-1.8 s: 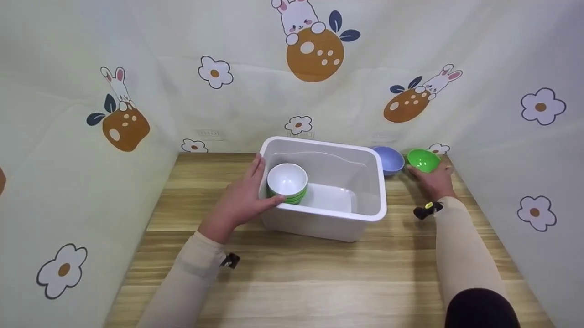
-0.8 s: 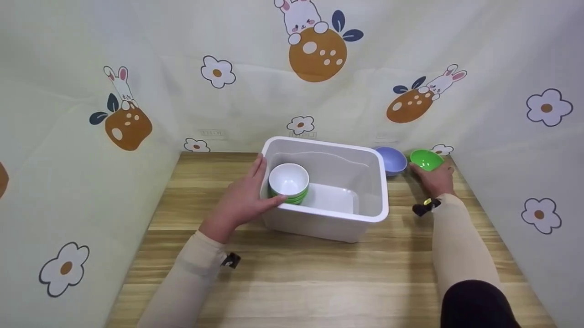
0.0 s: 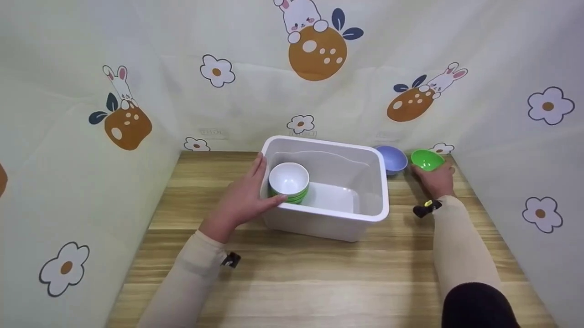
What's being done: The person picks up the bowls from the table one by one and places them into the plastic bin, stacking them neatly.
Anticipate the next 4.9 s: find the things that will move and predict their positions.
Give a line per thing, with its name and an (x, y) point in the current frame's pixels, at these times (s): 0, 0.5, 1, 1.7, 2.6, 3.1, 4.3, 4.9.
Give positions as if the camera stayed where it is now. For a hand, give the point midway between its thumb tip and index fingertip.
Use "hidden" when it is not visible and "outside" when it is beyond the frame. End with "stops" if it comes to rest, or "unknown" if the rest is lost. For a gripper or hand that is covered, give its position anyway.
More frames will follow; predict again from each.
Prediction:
green plastic bowl: (427, 161) (428, 163) (428, 164) (424, 163) (417, 157) (412, 153) (381, 150) (366, 151)
right hand: (426, 166) (426, 167) (424, 167) (420, 167) (416, 159) (411, 155) (379, 152) (364, 154)

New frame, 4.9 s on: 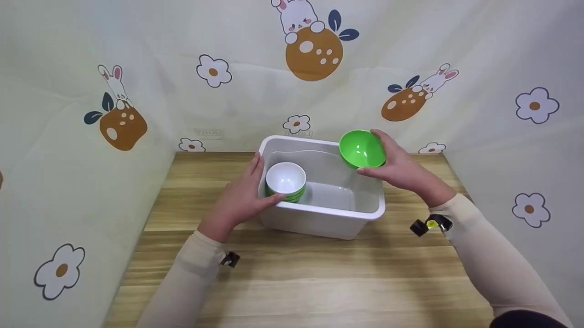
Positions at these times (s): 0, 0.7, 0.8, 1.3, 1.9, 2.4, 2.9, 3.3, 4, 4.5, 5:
green plastic bowl: (362, 149) (342, 151) (339, 152) (325, 152) (310, 151) (298, 155) (291, 160) (288, 168) (285, 172) stops
right hand: (361, 153) (340, 155) (338, 156) (324, 157) (309, 155) (296, 158) (290, 163) (287, 172) (285, 175) (285, 178) (285, 180)

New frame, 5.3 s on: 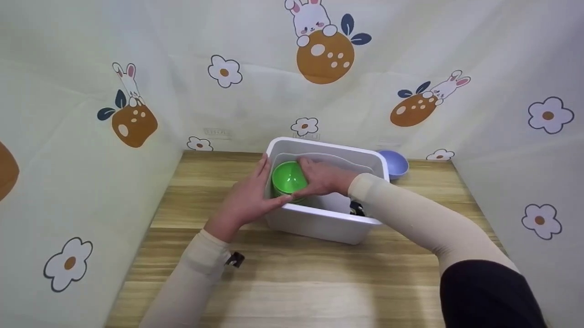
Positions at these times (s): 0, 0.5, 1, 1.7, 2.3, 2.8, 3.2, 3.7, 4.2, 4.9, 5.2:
right hand: (291, 182) (295, 181) (317, 163) (370, 156) (399, 159) (406, 162) (404, 166) (395, 164) (391, 163) stops

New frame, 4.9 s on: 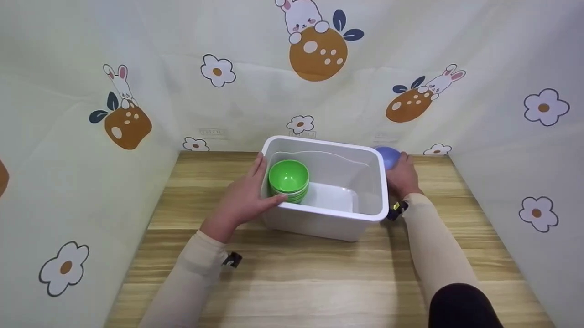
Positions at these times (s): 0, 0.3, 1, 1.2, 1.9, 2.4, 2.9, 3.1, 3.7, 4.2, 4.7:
light blue plastic bowl: (387, 159) (389, 160) (392, 160) (393, 159) (401, 155) (406, 149) (405, 141) (402, 139) (376, 146) (359, 152) (342, 156)
right hand: (386, 162) (387, 163) (391, 162) (392, 162) (398, 158) (405, 151) (403, 142) (400, 141) (373, 147) (356, 155) (340, 158)

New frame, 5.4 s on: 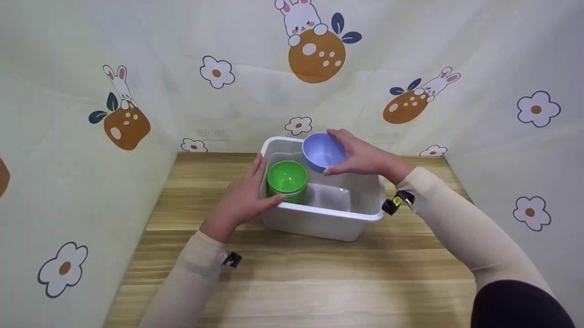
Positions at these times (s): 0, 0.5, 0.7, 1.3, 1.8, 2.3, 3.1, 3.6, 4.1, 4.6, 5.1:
light blue plastic bowl: (324, 152) (310, 152) (307, 152) (297, 156) (292, 161) (290, 165) (287, 170) stops
right hand: (322, 154) (307, 153) (303, 154) (294, 158) (288, 162) (285, 166) (285, 173) stops

